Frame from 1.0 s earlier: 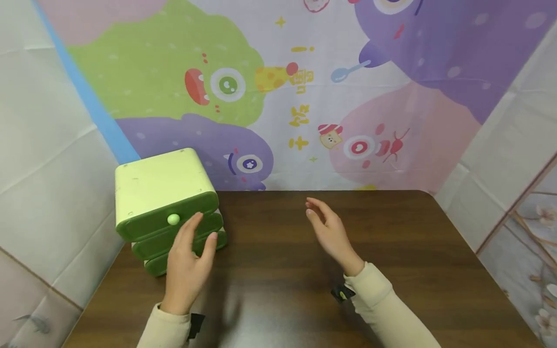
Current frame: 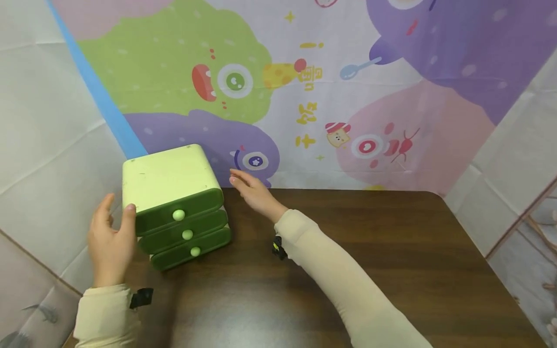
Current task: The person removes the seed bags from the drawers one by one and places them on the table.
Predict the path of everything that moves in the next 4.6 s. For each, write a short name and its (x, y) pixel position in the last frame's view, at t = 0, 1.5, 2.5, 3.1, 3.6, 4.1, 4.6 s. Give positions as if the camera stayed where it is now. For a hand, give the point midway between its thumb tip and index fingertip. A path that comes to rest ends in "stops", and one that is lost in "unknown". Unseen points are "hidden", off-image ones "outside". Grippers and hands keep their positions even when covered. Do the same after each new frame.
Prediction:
green three-drawer organizer: (174, 199) (174, 199) (204, 200) (232, 201) (255, 202) (278, 203) (299, 206)
green drawer with round knob: (178, 214) (179, 213) (207, 217) (233, 217) (256, 220) (278, 221) (299, 223)
left hand: (126, 196) (136, 197) (165, 195) (193, 194) (216, 193) (238, 193) (259, 193)
right hand: (230, 173) (216, 175) (244, 180) (272, 184) (293, 188) (317, 192) (339, 198)

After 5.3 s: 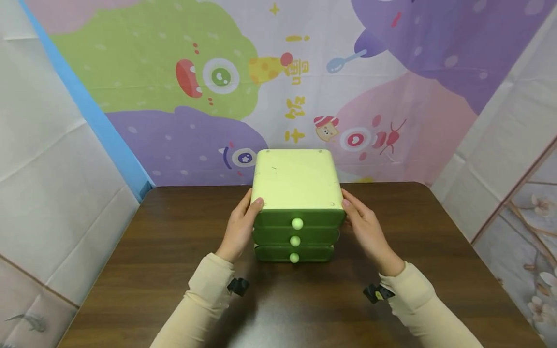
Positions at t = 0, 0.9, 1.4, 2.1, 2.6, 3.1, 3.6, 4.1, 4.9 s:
green drawer with round knob: (298, 219) (298, 219) (298, 219) (299, 218) (299, 218) (298, 218) (299, 224) (300, 232) (300, 241)
right hand: (336, 193) (335, 200) (306, 226) (291, 225) (291, 221) (290, 223) (291, 231) (293, 242) (294, 261)

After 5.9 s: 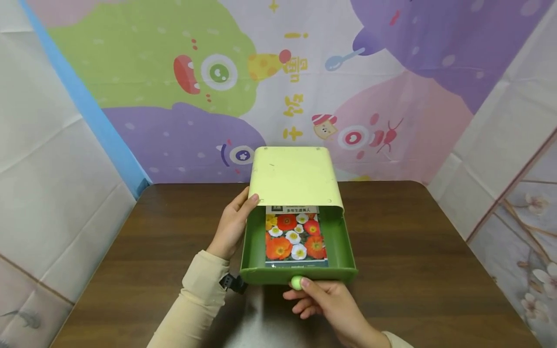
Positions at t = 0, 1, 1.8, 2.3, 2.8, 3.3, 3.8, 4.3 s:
right hand: (290, 277) (290, 289) (292, 300) (308, 300) (308, 239) (296, 226) (293, 230) (291, 237)

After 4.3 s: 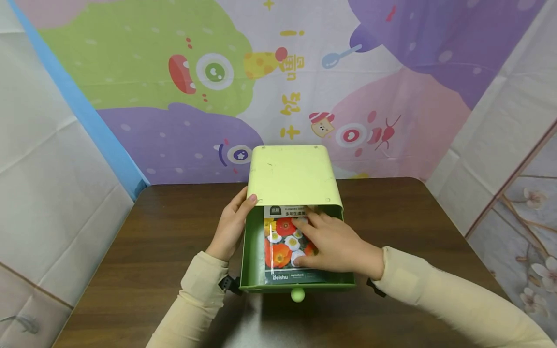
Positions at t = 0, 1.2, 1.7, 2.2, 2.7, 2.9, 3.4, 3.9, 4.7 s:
red and white poppy seed packet: (293, 244) (285, 245) (282, 245) (280, 245) (279, 245) (279, 245) (278, 245) (278, 245) (283, 244)
right hand: (290, 237) (283, 235) (287, 228) (287, 231) (287, 231) (289, 227) (299, 216) (297, 223) (300, 229)

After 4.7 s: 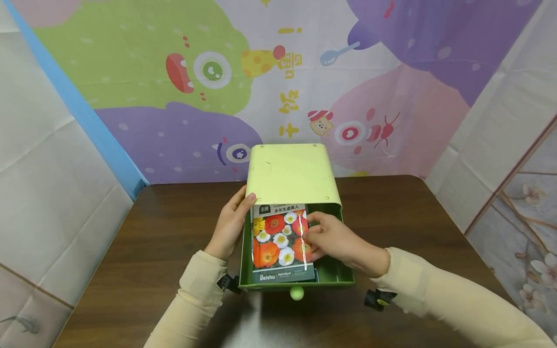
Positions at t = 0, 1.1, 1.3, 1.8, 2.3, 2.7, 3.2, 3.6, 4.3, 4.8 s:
red and white poppy seed packet: (282, 243) (305, 247) (311, 251) (323, 256) (340, 226) (361, 190) (383, 175) (383, 186) (370, 212) (359, 214)
right hand: (299, 227) (319, 228) (323, 231) (333, 230) (349, 209) (372, 183) (389, 172) (386, 184) (377, 206) (365, 208)

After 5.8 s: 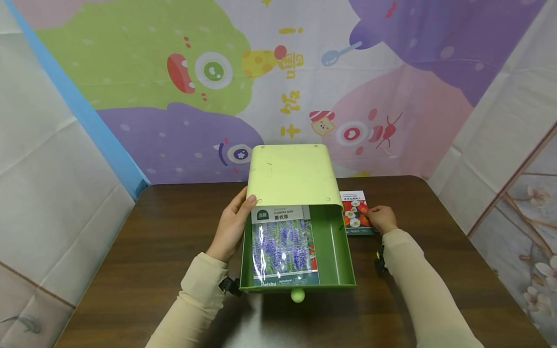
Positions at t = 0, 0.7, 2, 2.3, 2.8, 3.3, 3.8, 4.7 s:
right hand: (360, 212) (360, 218) (359, 218) (361, 205) (353, 181) (342, 182) (315, 219) (285, 242)

